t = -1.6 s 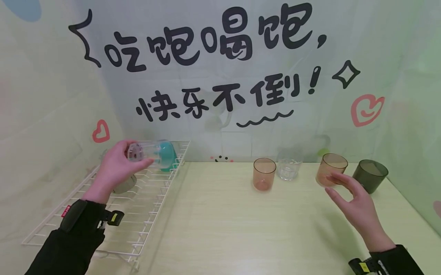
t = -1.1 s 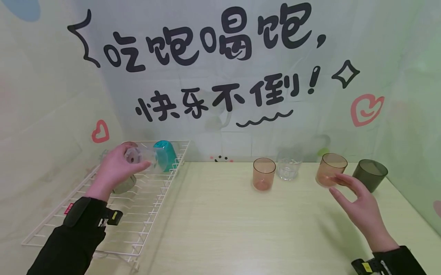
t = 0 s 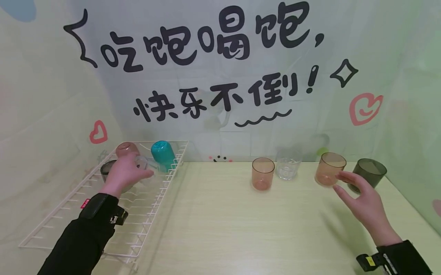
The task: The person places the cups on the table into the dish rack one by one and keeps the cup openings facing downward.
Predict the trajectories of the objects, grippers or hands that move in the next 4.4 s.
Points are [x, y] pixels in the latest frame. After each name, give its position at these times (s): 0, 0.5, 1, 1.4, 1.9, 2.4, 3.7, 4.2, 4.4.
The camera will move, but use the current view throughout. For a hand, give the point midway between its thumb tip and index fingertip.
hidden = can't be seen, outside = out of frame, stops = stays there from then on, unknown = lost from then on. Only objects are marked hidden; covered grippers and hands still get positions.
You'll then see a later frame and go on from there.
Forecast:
left hand: [147, 164] [151, 166] [154, 165] [155, 164] [156, 164] [156, 164] [150, 163] stops
right hand: [329, 178] [330, 178] [331, 178] [332, 178] [331, 178] [333, 175] [340, 172] [343, 171] [344, 171]

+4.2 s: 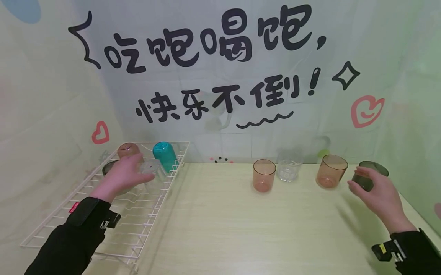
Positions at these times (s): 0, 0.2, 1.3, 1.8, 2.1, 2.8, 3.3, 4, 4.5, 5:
tall dark grey tumbler: [369, 177] [369, 177] [369, 177] [369, 177] [369, 179] [372, 184] [372, 184] [360, 180] [340, 171] [318, 167]
left hand: [150, 165] [149, 165] [150, 168] [151, 168] [153, 169] [158, 170] [166, 169] [170, 167] [175, 165] [183, 164]
right hand: [345, 173] [346, 173] [351, 175] [352, 177] [356, 178] [364, 183] [365, 186] [354, 182] [337, 177] [320, 174]

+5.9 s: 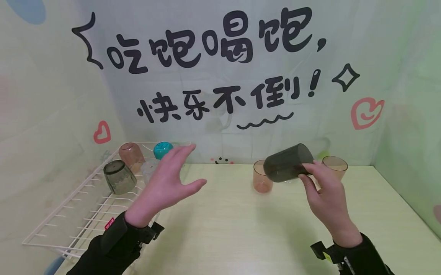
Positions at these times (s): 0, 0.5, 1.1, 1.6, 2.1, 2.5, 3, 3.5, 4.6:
tall dark grey tumbler: [288, 163] [275, 164] [258, 167] [252, 171] [252, 172] [252, 173] [251, 175] [248, 175] [216, 162]
left hand: [198, 163] [209, 165] [222, 169] [231, 173] [236, 172] [239, 171] [238, 173] [235, 173] [204, 164]
right hand: [294, 172] [282, 172] [268, 176] [264, 179] [265, 180] [266, 180] [267, 181] [273, 180] [293, 183]

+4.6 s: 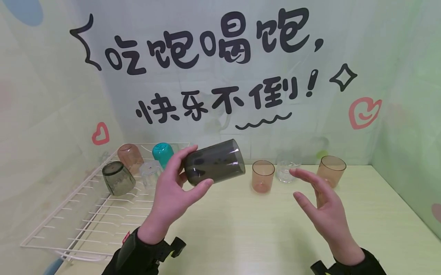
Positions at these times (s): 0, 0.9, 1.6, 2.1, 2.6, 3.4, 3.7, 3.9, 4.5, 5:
tall dark grey tumbler: [214, 163] [188, 154] [169, 155] [154, 159] [140, 163] [122, 173] [119, 178] [119, 182] [113, 192] [106, 199]
left hand: [202, 164] [177, 155] [159, 154] [145, 158] [134, 160] [118, 167] [117, 171] [117, 175] [113, 185] [105, 190]
right hand: [291, 182] [302, 181] [310, 181] [314, 181] [315, 183] [317, 182] stops

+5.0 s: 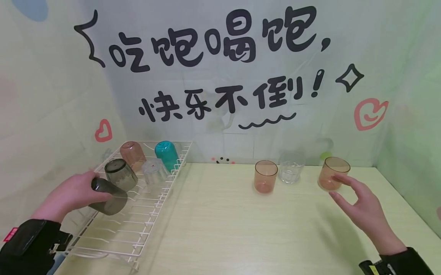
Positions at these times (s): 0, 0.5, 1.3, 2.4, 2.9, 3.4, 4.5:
tall dark grey tumbler: [108, 196] [104, 198] [101, 201] [101, 199] stops
right hand: [324, 183] [325, 179] [322, 178] [322, 176] [322, 174] stops

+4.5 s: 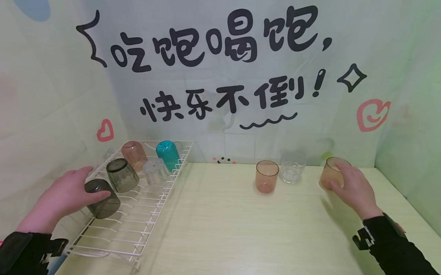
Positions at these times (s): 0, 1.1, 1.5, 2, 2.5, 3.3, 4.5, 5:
tall amber translucent tumbler: [336, 174] [335, 174] [336, 175] [337, 176] [339, 177] [340, 177] [309, 163] [293, 163]
left hand: [106, 179] [131, 183] [140, 184] [154, 181] [166, 180] [179, 177] [193, 171] [198, 171]
right hand: [322, 172] [322, 172] [323, 175] [327, 178] [331, 180] [334, 182] [308, 174] [295, 175]

